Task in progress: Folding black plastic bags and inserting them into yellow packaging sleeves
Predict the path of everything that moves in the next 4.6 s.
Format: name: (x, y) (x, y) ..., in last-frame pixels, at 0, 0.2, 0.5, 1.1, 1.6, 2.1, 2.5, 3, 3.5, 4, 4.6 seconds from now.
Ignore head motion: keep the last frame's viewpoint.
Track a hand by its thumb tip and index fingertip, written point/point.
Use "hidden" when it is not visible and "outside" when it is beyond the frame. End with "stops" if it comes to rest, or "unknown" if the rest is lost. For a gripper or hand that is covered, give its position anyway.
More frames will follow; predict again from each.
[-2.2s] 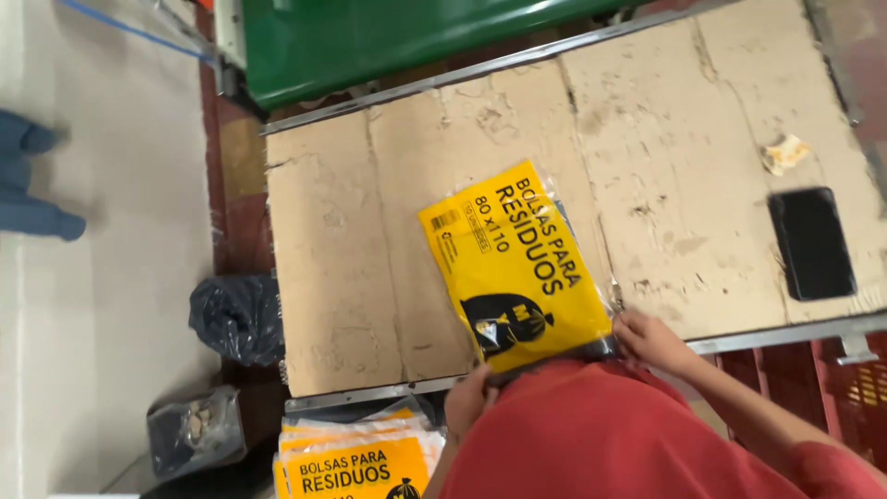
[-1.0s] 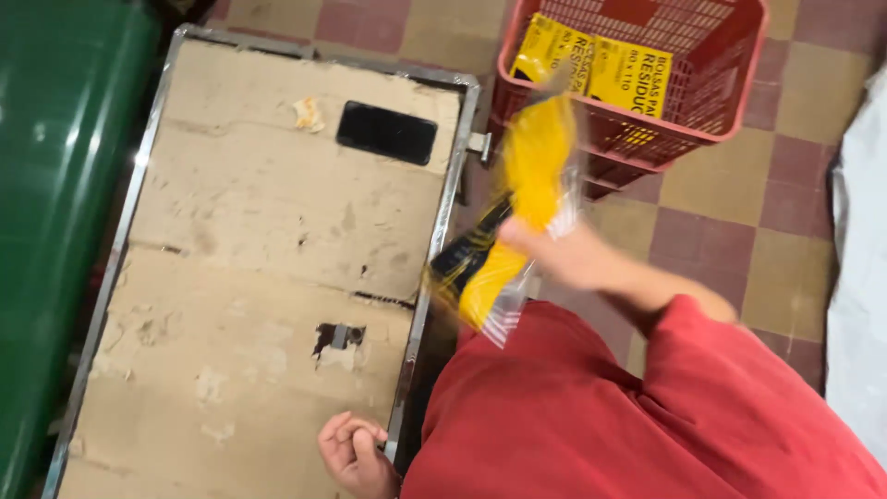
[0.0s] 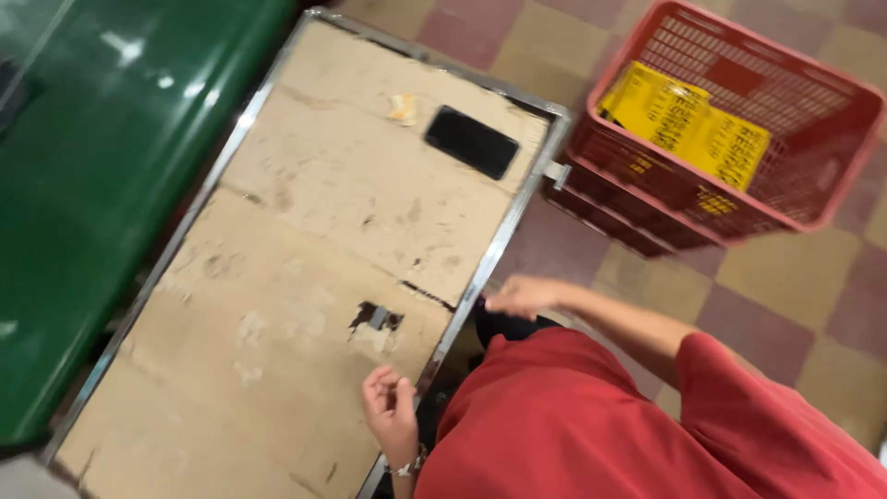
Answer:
stack of black plastic bags: hidden hidden outside outside outside outside outside outside outside (44, 411) (193, 379)
left hand: (402, 380)/(388, 369) (403, 391)/(391, 376) (362, 392)/(358, 382) (333, 387)/(341, 387) (338, 385)/(342, 388) (336, 383)/(343, 389) (300, 355)/(300, 351) (176, 306)/(196, 305) (113, 341)/(134, 313) (221, 455)/(223, 448) outside
right hand: (487, 304)/(518, 315) (437, 334)/(469, 336) (379, 307)/(397, 304) (369, 297)/(357, 280) (372, 296)/(360, 277) (367, 298)/(358, 279) (371, 300)/(359, 282) (373, 304)/(363, 286) (372, 297)/(364, 278) (306, 274)/(271, 230) (310, 200)/(273, 206)

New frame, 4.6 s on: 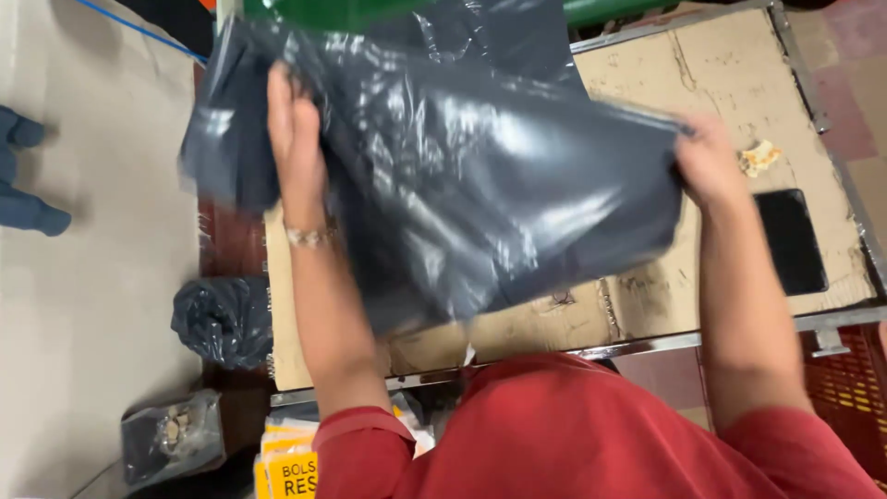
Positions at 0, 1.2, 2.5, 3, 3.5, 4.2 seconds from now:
stack of black plastic bags: (464, 180) (466, 181) (491, 197) (511, 210) (504, 157) (506, 181)
left hand: (302, 103)/(279, 66) (467, 262)/(449, 227) (306, 182)/(347, 185) (372, 175)/(372, 166) (376, 273)/(379, 268) (414, 259)/(379, 243)
right hand: (673, 147)/(642, 123) (533, 246)/(529, 210) (587, 132)/(590, 125) (574, 112)/(571, 99) (639, 199)/(636, 200) (558, 216)/(589, 173)

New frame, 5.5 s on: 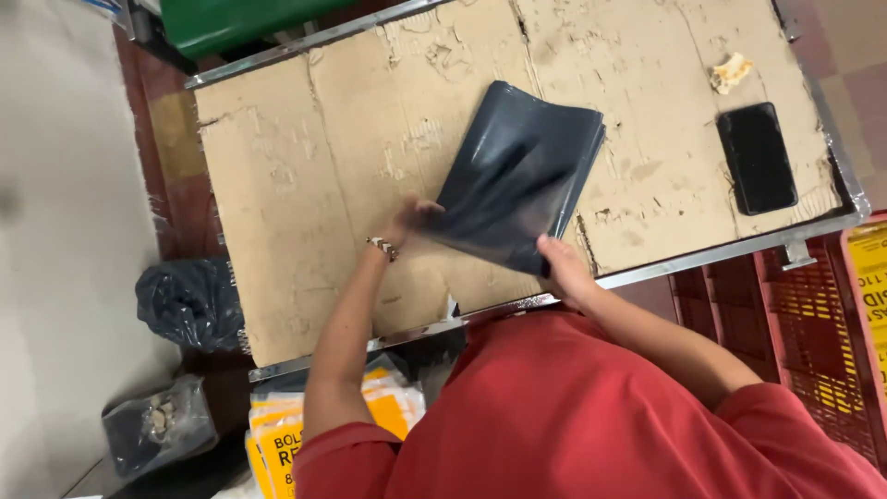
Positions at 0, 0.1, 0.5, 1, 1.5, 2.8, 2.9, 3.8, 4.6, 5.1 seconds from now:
stack of black plastic bags: (516, 177) (521, 173) (525, 171) (503, 173) (480, 193) (543, 230) (563, 235) (524, 230) (534, 211) (474, 197)
yellow packaging sleeve: (291, 455) (291, 455) (291, 455) (291, 455) (330, 461) (307, 212) (330, 195) (327, 194) (318, 194) (315, 175)
left hand: (423, 185)/(438, 194) (443, 208)/(435, 218) (466, 172)/(438, 170) (410, 293)/(400, 292) (410, 434)/(408, 444) (387, 182)/(394, 181) (414, 178)/(417, 172) (416, 212)/(403, 211) (405, 216)/(400, 218) (388, 261)/(373, 251)
right hand: (540, 240)/(529, 247) (547, 224)/(538, 229) (562, 235)/(576, 233) (532, 136)/(537, 126) (506, 171)/(495, 147) (600, 210)/(594, 204) (625, 218)/(618, 213) (578, 207)/(574, 203) (579, 175)/(572, 170) (518, 189)/(525, 183)

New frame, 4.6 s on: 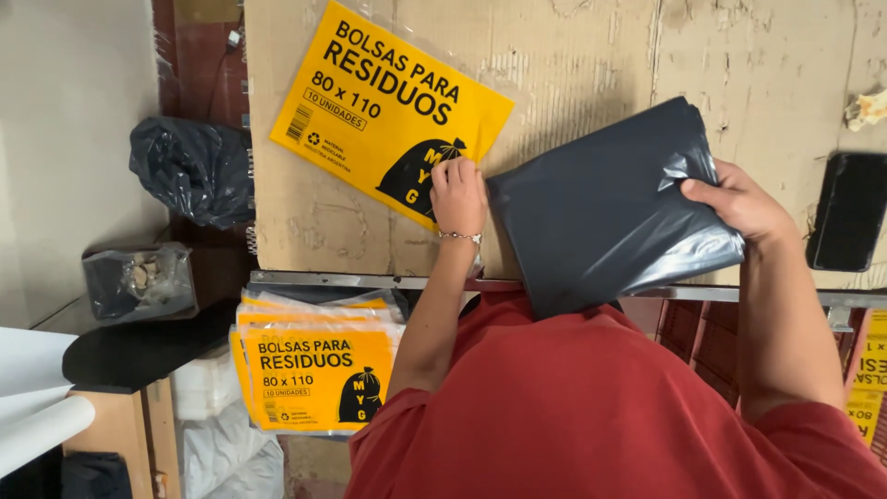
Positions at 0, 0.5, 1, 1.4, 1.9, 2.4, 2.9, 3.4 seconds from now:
stack of black plastic bags: (614, 205) (555, 170) (499, 206) (533, 250) hidden hidden hidden hidden
yellow packaging sleeve: (391, 118) (390, 91) (387, 74) (484, 141) (555, 111) (545, 147) outside (881, 415)
left hand: (475, 169)/(469, 169) (436, 208)/(425, 193) (400, 209)/(385, 181) (463, 273)/(472, 239) (505, 232)/(522, 213) (550, 275)/(557, 264) (601, 247)/(610, 221) (594, 248)/(599, 227)
right hand: (684, 185)/(673, 174) (610, 179)/(615, 172) (505, 97)/(510, 85) (591, 195)/(591, 199) (655, 208)/(639, 213) (609, 211)/(583, 217) outside (875, 384)/(842, 379)

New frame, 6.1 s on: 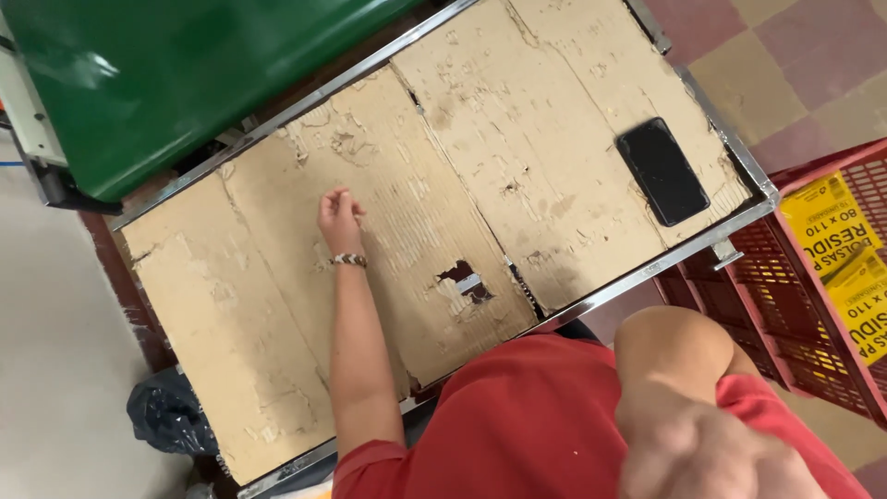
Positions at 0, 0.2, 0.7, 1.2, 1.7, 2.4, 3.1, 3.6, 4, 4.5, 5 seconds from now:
stack of black plastic bags: hidden hidden (210, 23) (232, 147) (306, 377) (317, 205) (345, 225) (344, 237) (348, 230) (366, 220) (361, 237)
piece of bread: hidden (669, 387) (622, 169) (609, 106) stops
left hand: (349, 197)/(347, 193) (329, 178)/(337, 183) (241, 159)/(273, 146) (253, 313)/(271, 304) outside (291, 376)/(294, 397) (301, 409)/(300, 418) (385, 340)/(349, 322) (318, 242)/(276, 234) (289, 177)/(270, 169) (157, 256)/(214, 229)

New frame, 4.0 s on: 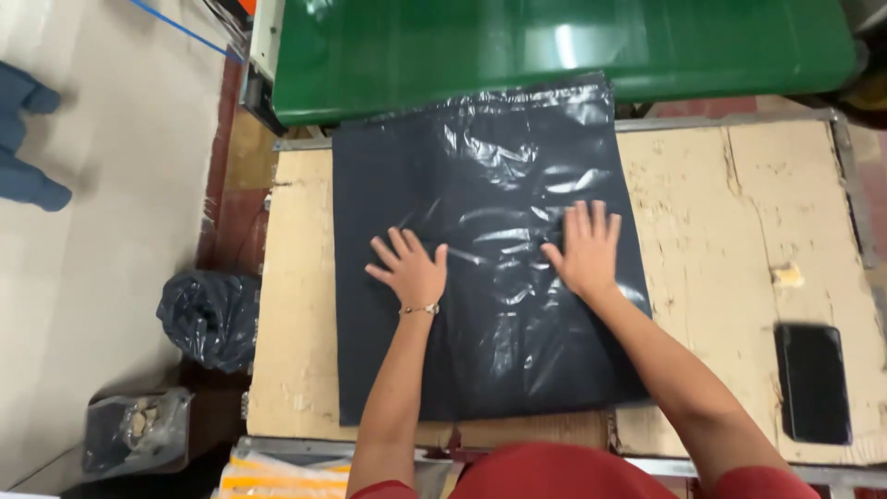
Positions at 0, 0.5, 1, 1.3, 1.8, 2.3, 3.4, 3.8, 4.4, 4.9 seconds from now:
stack of black plastic bags: (485, 256) (493, 252) (497, 271) (491, 282) (503, 283) (500, 302) (499, 318) (500, 316) (491, 329) (545, 336)
left hand: (449, 250)/(420, 224) (455, 182)/(443, 166) (309, 186)/(363, 188) (340, 212)/(340, 214) (358, 209)/(362, 201) (311, 319)/(321, 310) (422, 359)/(397, 325) (460, 308)/(435, 266) (419, 395)/(415, 394) (454, 320)/(471, 347)
right hand: (534, 255)/(549, 214) (572, 126)/(613, 110) (616, 175)/(606, 179) (619, 213)/(601, 201) (602, 179)/(599, 164) (690, 303)/(687, 320) (560, 335)/(585, 295) (523, 295)/(538, 253) (465, 412)/(464, 357) (549, 418)/(540, 406)

